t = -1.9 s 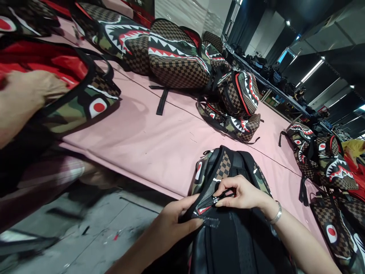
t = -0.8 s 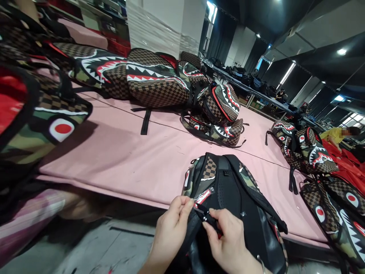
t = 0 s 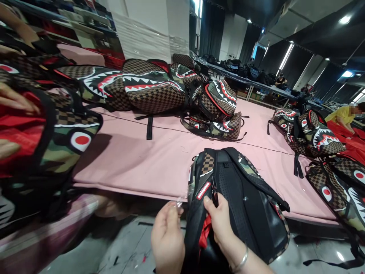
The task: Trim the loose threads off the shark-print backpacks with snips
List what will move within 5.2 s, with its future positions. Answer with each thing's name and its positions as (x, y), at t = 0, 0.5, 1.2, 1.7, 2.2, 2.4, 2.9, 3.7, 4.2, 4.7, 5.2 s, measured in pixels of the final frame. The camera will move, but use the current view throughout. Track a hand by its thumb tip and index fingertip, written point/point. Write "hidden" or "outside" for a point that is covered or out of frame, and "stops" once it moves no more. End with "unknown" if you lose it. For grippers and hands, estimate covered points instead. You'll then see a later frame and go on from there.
shark-print backpack with black back panel: (237, 207) (236, 207) (242, 206) (240, 203) (241, 206) (241, 205) stops
black thread snips with red ribbon: (214, 195) (205, 201) (201, 231) (203, 231) (195, 222) (192, 219) (201, 212) (200, 217) (207, 232) (220, 225) (213, 243)
left hand: (173, 203)/(178, 203) (130, 254)/(138, 251) (168, 233)/(156, 221) (173, 229)/(175, 212) (183, 233)/(173, 215) (192, 232)/(169, 215) (201, 238)/(195, 234) (205, 246)/(203, 238) (204, 244)/(201, 237) (204, 241)/(200, 238) (191, 245)/(192, 237)
right hand: (204, 198)/(205, 200) (199, 208)/(202, 217) (192, 246)/(192, 240) (198, 236)/(194, 236) (191, 231)/(189, 232) (187, 227)/(190, 229) (195, 220)/(192, 230) (193, 224)/(200, 234) (196, 242)/(195, 239) (221, 223)/(218, 232) (214, 249)/(213, 248)

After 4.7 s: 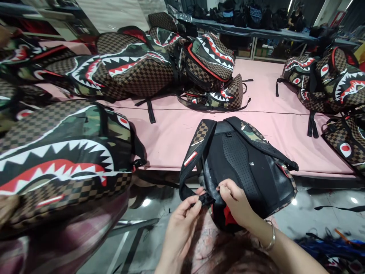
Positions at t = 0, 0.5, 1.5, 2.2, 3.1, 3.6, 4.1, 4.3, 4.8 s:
shark-print backpack with black back panel: (242, 169) (243, 168) (244, 169) (244, 169) (242, 168) (240, 172) (221, 170) (223, 173) (222, 177)
black thread snips with red ribbon: (219, 188) (215, 201) (217, 199) (217, 203) (216, 201) (256, 185) (284, 173) (287, 172) (254, 190)
left hand: (203, 202)/(202, 199) (197, 204)/(195, 199) (194, 200)/(195, 197) (190, 204)/(187, 204) (197, 208)/(193, 204) (179, 204)/(172, 209) unknown
right hand: (219, 187)/(218, 194) (216, 207)/(216, 205) (212, 203)/(215, 203) (208, 206)/(212, 207) (205, 207)/(209, 210) (270, 196)/(265, 196) (281, 174)/(278, 170) (278, 176)/(274, 174) (236, 205)/(238, 194)

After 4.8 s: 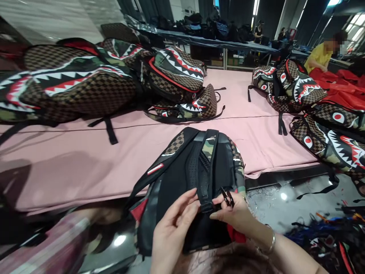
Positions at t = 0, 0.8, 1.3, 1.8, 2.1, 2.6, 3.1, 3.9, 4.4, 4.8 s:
black thread snips with red ribbon: (227, 197) (215, 191) (209, 194) (210, 191) (211, 186) (214, 218) (233, 206) (223, 193) (232, 189) (238, 207)
left hand: (196, 206)/(192, 191) (190, 198)/(191, 197) (194, 195)/(194, 195) (195, 194)/(196, 190) (187, 193)/(190, 193) (212, 185)/(200, 199) (197, 183)/(197, 182) (213, 182)/(207, 186) (206, 180)/(203, 182) (197, 183)/(199, 184)
right hand: (208, 218)/(211, 206) (213, 201)/(209, 193) (211, 195)/(217, 191) (211, 192)/(214, 188) (217, 188)/(217, 186) (217, 217)/(218, 221) (230, 214)/(227, 194) (226, 191)/(224, 190) (231, 197)/(231, 191) (233, 210)/(235, 207)

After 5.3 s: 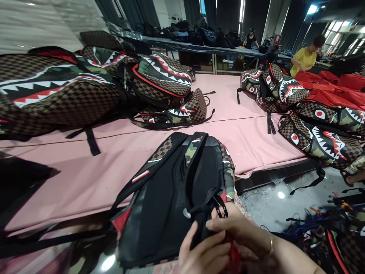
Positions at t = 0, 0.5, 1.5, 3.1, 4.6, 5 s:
shark-print backpack with black back panel: (178, 199) (178, 197) (179, 197) (183, 192) (184, 192) (183, 198)
black thread snips with red ribbon: (220, 205) (233, 226) (214, 211) (232, 194) (216, 174) (204, 181)
right hand: (206, 225)/(218, 225) (226, 240)/(221, 230) (203, 227)/(203, 212) (223, 205)/(221, 192) (207, 176)/(211, 187) (195, 186)/(204, 195)

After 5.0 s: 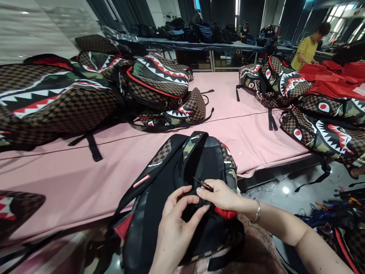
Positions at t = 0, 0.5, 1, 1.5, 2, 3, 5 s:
shark-print backpack with black back panel: (182, 204) (183, 204) (184, 203) (184, 201) (183, 200) (183, 200) (167, 193)
black thread snips with red ribbon: (204, 185) (201, 185) (213, 188) (226, 210) (230, 205) (230, 212) (217, 147)
left hand: (206, 207)/(200, 204) (204, 208)/(205, 204) (206, 205)/(207, 202) (207, 208)/(207, 207) (204, 203)/(202, 193) (206, 211)/(204, 213) unknown
right hand: (195, 191)/(205, 200) (194, 195)/(205, 203) (207, 185)/(208, 193) (215, 207)/(207, 211) (232, 209)/(229, 209) (226, 219)/(228, 217) (214, 149)/(217, 151)

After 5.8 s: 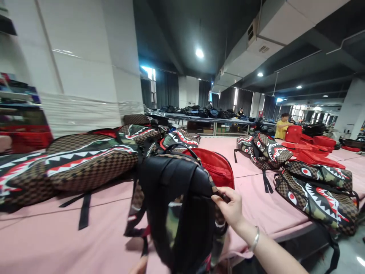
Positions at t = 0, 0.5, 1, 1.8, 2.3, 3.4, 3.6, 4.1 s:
shark-print backpack with black back panel: (182, 209) (179, 218) (181, 207) (183, 197) (182, 196) (182, 189) (182, 186) (190, 190)
black thread snips with red ribbon: (221, 196) (230, 219) (226, 210) (220, 199) (226, 201) (225, 201) (231, 177) hidden
right hand: (216, 193)/(217, 190) (225, 212)/(221, 217) (227, 212)/(221, 219) (225, 200)/(221, 214) (229, 201)/(226, 213) (228, 197)/(223, 210) (232, 176)/(225, 182) (201, 195)/(199, 196)

